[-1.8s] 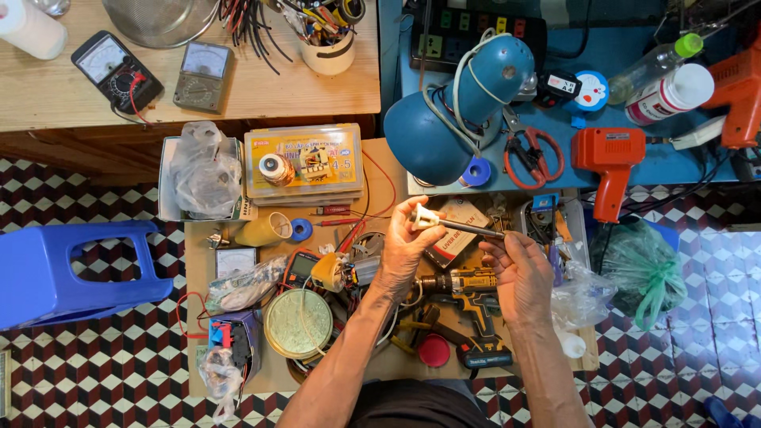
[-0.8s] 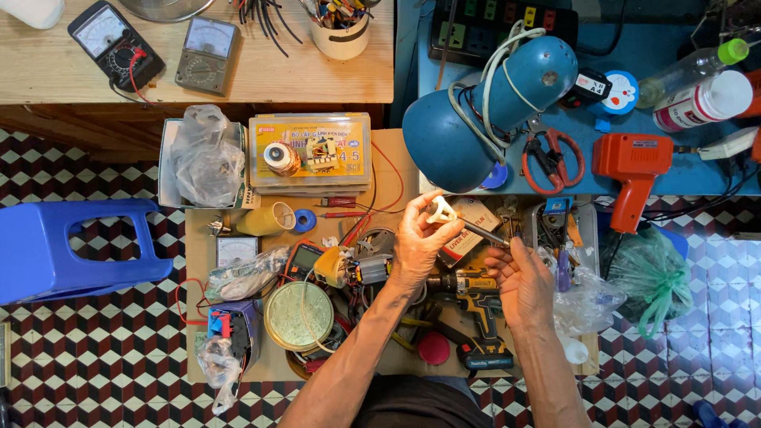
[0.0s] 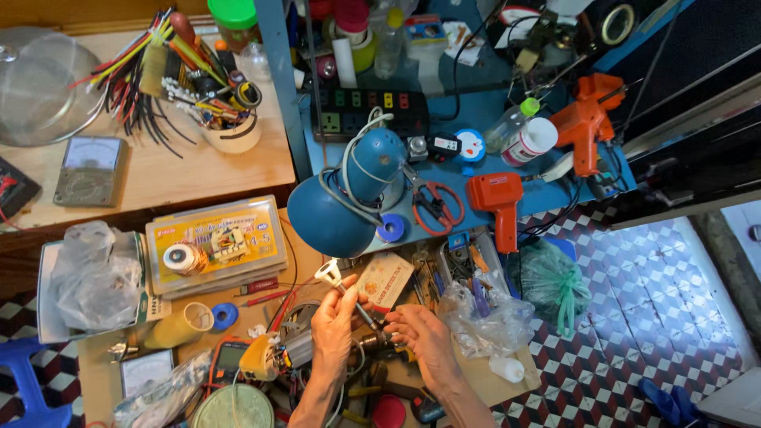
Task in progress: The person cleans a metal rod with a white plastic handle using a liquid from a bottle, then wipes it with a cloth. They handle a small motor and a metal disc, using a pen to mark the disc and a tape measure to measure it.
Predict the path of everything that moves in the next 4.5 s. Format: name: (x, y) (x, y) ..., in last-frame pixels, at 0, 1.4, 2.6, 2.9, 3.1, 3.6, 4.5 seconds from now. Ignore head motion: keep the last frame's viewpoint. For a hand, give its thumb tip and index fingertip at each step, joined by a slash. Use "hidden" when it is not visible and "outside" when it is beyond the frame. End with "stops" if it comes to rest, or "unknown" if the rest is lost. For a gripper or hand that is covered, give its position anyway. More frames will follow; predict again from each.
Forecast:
metal rod with white plastic end: (351, 300) (321, 278) (331, 302) (329, 312) (316, 343) (330, 358) (328, 362)
clear bottle with green cap: (508, 127) (444, 289) (402, 351) (398, 362) (398, 361) (407, 374) (391, 362)
left hand: (350, 289)/(354, 277) (322, 281)/(324, 277) (326, 312)/(326, 298) (321, 323)/(324, 307) (322, 326)/(310, 302) (339, 342)/(317, 312) (335, 345)/(317, 318)
right hand: (410, 312)/(400, 312) (439, 282)/(439, 268) (394, 330)/(392, 318) (395, 343)/(377, 336) (395, 342)/(379, 342) (401, 354)/(387, 359) (385, 377)/(386, 343)

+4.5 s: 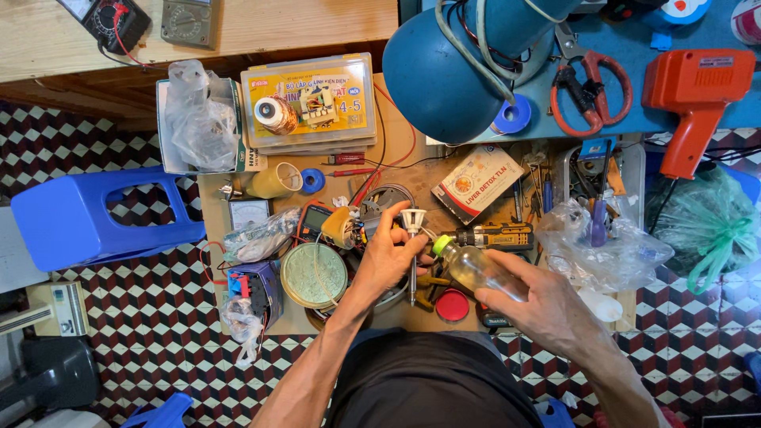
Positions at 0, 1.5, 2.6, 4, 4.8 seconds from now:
metal rod with white plastic end: (413, 253) (409, 217) (409, 215) (424, 223) (426, 223)
clear bottle with green cap: (485, 275) (454, 248) (452, 255) (462, 248) (493, 273)
left hand: (424, 239)/(408, 204) (427, 226)/(400, 197) (423, 225)/(396, 195) (435, 228)/(422, 204) (427, 223)/(409, 193)
right hand: (476, 291)/(484, 252) (453, 261)/(468, 259) (455, 272)/(468, 265) (464, 255)/(495, 274) (509, 283)/(513, 271)

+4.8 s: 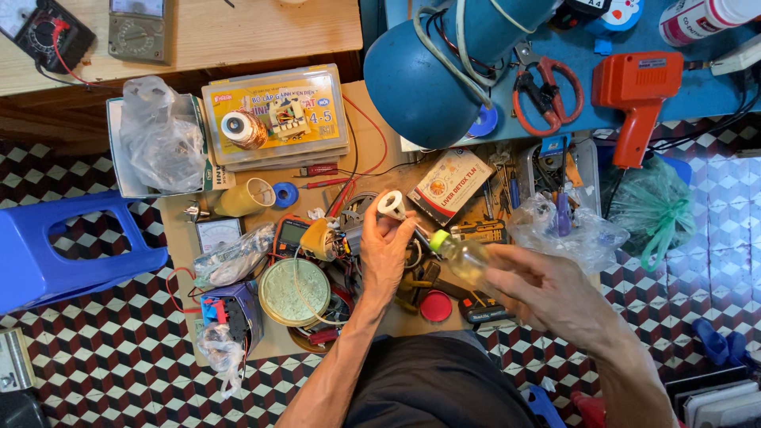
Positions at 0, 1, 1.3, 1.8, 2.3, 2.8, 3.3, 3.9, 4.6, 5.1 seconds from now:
metal rod with white plastic end: (409, 224) (405, 227) (384, 206) (379, 200) (386, 207) (387, 209) (384, 209) (373, 220) (379, 215) (394, 197)
clear bottle with green cap: (478, 265) (629, 12) (620, 20) stops
left hand: (411, 223)/(389, 196) (399, 217)/(390, 202) (373, 198)/(368, 187) (363, 195)/(358, 185) (370, 204)/(364, 191) (368, 205)/(362, 190) (383, 206)/(384, 193) (366, 213)/(369, 205) (373, 211)/(375, 201) (386, 194)/(388, 183)
right hand: (494, 272)/(495, 262) (602, 23)/outside (601, 41)/outside (437, 216)/(424, 216) (442, 210)/(440, 233) (447, 210)/(440, 237) (444, 209)/(438, 238) (431, 228)/(428, 227) (442, 220)/(429, 222) (471, 203)/(458, 215)

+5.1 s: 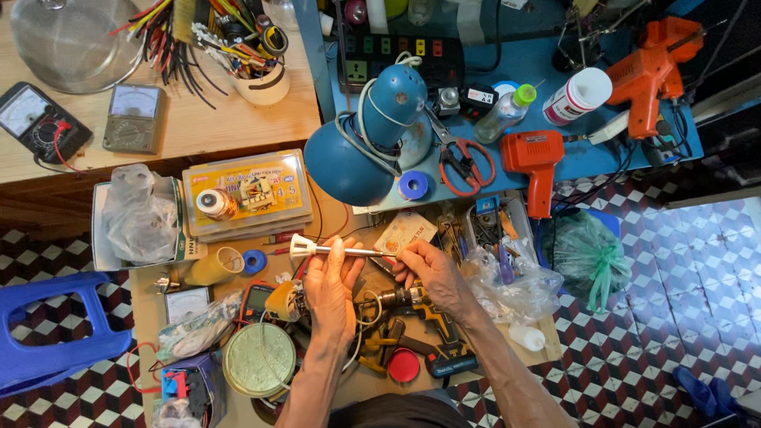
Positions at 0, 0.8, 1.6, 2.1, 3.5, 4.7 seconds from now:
metal rod with white plastic end: (340, 251) (313, 237) (314, 251) (314, 250) hidden (315, 254)
clear bottle with green cap: (503, 114) (520, 128) (395, 308) stops
left hand: (332, 248)/(336, 240) (307, 234)/(309, 225) (305, 249)/(307, 238) (306, 248)/(309, 239) unknown
right hand: (404, 252)/(397, 264) (495, 134)/(526, 114) (378, 314)/(394, 309) stops

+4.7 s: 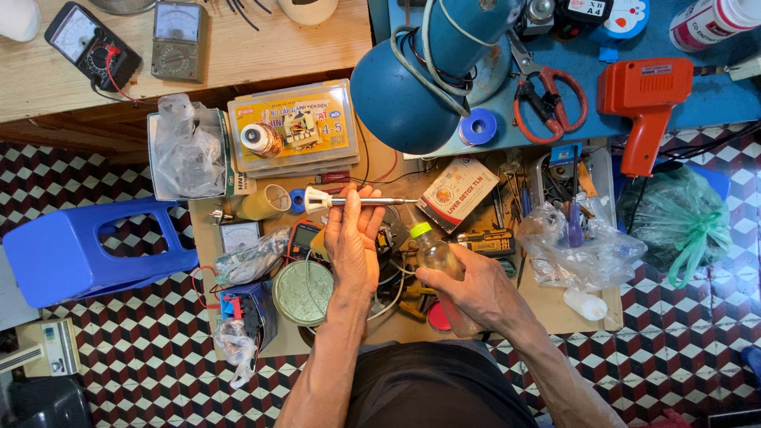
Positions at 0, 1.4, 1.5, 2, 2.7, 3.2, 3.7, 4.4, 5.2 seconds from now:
metal rod with white plastic end: (359, 201) (357, 206) (352, 206) (351, 205) (371, 204) (367, 221) (373, 232) (390, 232) (400, 230)
clear bottle with green cap: (444, 270) (446, 270) (471, 263) (634, 27) (624, 13) stops
left hand: (350, 197)/(353, 187) (349, 196)/(352, 194) (346, 194)/(349, 194) (341, 199)/(345, 195) (363, 200)/(366, 189) (366, 219)/(368, 206) (368, 227)/(372, 214) (383, 230)/(390, 209) (395, 225)/(406, 207)
right hand: (423, 273)/(442, 273) (429, 272)/(446, 264) (456, 255)/(469, 244) (609, 32)/(671, 5) (435, 219)/(434, 208) (425, 238)/(424, 229) (437, 249)/(434, 247) (455, 252)/(445, 268) (464, 256)/(460, 272)

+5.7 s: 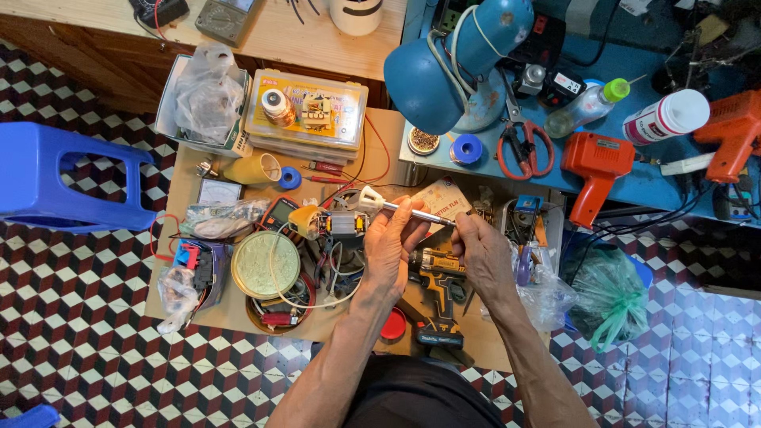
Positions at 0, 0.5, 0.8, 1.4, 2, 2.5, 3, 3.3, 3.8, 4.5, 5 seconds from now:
metal rod with white plastic end: (405, 210) (406, 197) (412, 183) (398, 172) (397, 174) (393, 175) (391, 177) (386, 180) (382, 182) (384, 188) (384, 189)
left hand: (402, 205)/(406, 198) (402, 191)/(405, 186) (409, 180)/(412, 172) (394, 168)/(399, 161) (390, 170)/(394, 164) (386, 171)/(390, 164) (383, 172)/(386, 170) (379, 175)/(383, 174) (376, 177)/(380, 176) (378, 180)/(382, 181) (378, 182)/(381, 183)
right hand: (463, 216)/(457, 243) (464, 196)/(461, 220) (464, 181)/(460, 213) (456, 169)/(452, 198) (461, 175)/(450, 183) (448, 182)/(443, 181) (448, 181)/(441, 177) (439, 180)/(437, 173) (440, 181)/(435, 181) (443, 185)/(434, 190) (441, 188)/(436, 185)

